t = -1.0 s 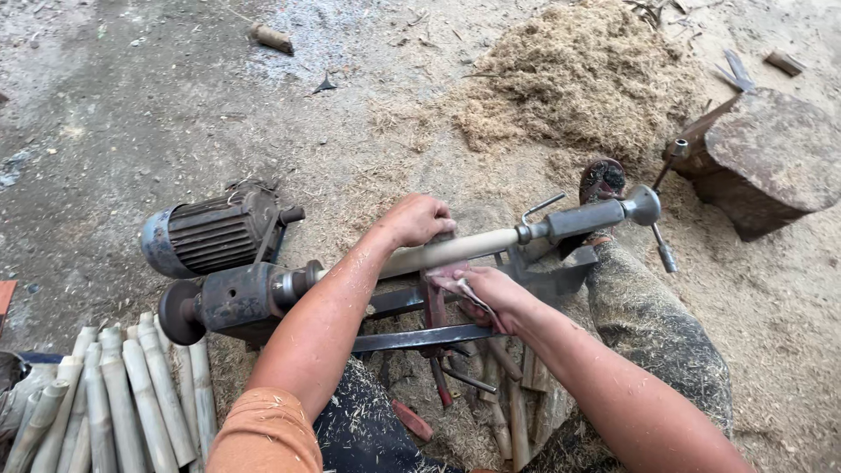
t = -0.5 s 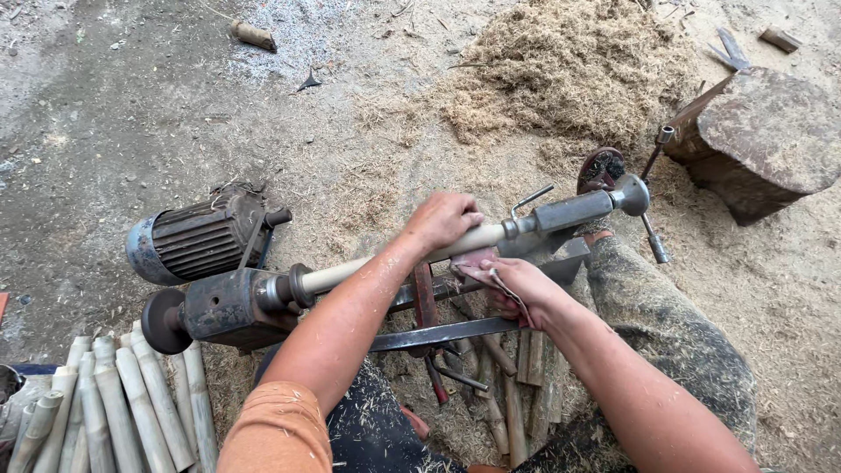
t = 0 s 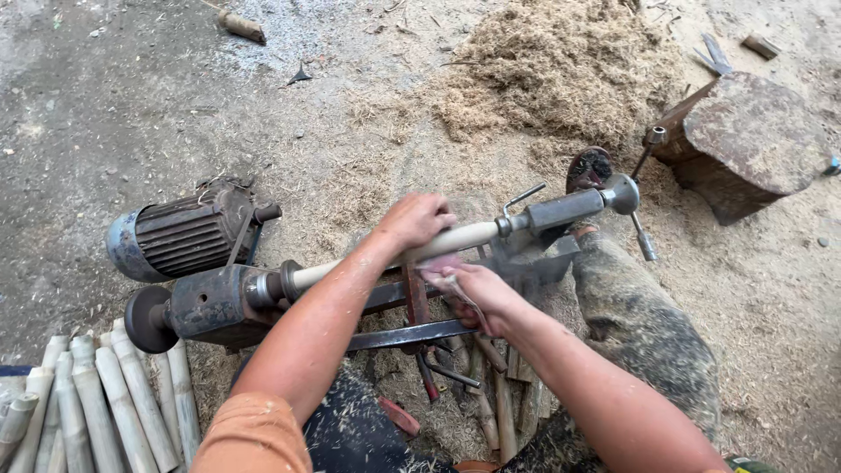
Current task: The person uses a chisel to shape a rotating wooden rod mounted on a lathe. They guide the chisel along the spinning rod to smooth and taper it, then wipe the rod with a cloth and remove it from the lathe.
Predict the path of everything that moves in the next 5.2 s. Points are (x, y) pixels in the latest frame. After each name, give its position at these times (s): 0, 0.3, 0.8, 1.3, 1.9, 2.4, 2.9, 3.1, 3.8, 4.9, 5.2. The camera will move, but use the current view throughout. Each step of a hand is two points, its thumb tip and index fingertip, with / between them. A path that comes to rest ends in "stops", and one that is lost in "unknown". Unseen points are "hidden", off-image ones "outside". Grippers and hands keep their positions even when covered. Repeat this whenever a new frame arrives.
reddish sanding cloth: (440, 271) (378, 282) (337, 294) (475, 268) (557, 328) (530, 327) stops
metal tailstock handwheel with crank bar: (624, 194) (624, 194) (624, 194) (624, 194) (624, 194) (628, 190) (605, 195) (613, 193) (615, 188) (594, 198) (602, 192)
left hand: (456, 219)/(449, 223) (390, 227)/(380, 230) (348, 239)/(342, 240) (475, 225)/(464, 219) (425, 264)/(409, 248) (430, 266)/(405, 246) (422, 268)/(396, 252) (424, 265)/(405, 251) (452, 255)/(430, 247) (452, 255)/(432, 245) (442, 258)/(427, 248)
right hand: (446, 273)/(433, 278) (383, 280)/(370, 289) (344, 294)/(332, 305) (486, 269)/(482, 284) (584, 331)/(588, 340) (632, 242)/(641, 254) (582, 203)/(575, 203) (604, 143)/(593, 141) (623, 213)/(606, 246) (608, 217)/(602, 231) (641, 206)/(623, 217)

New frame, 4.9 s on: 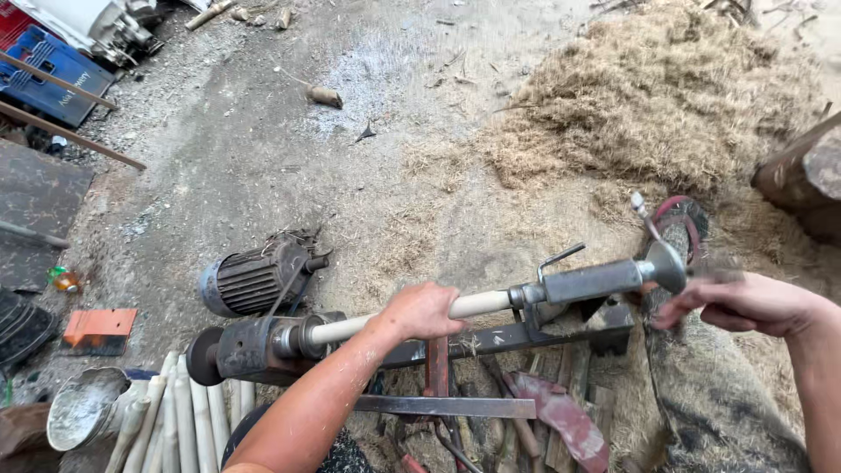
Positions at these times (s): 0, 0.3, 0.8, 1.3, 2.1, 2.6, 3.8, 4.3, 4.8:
pale turned wooden rod: (410, 318) (405, 319) (404, 323) (400, 321) (411, 305) (428, 325) (479, 83) hidden hidden
metal tailstock handwheel with crank bar: (666, 267) (660, 266) (668, 274) (668, 271) (674, 264) (660, 282) (681, 250) stops
left hand: (469, 329)/(453, 314) (460, 330)/(448, 317) (464, 338)/(449, 317) (461, 334)/(446, 313) (462, 320)/(451, 298) (479, 356)/(476, 294) (476, 338)/(470, 309) outside (523, 438)/(509, 410)
right hand: (688, 292)/(681, 308) (722, 287)/(693, 301) (690, 291)/(671, 300) (690, 253)/(671, 252) (667, 282)/(658, 289) (592, 200)/(570, 200) (662, 328)/(656, 323) outside outside

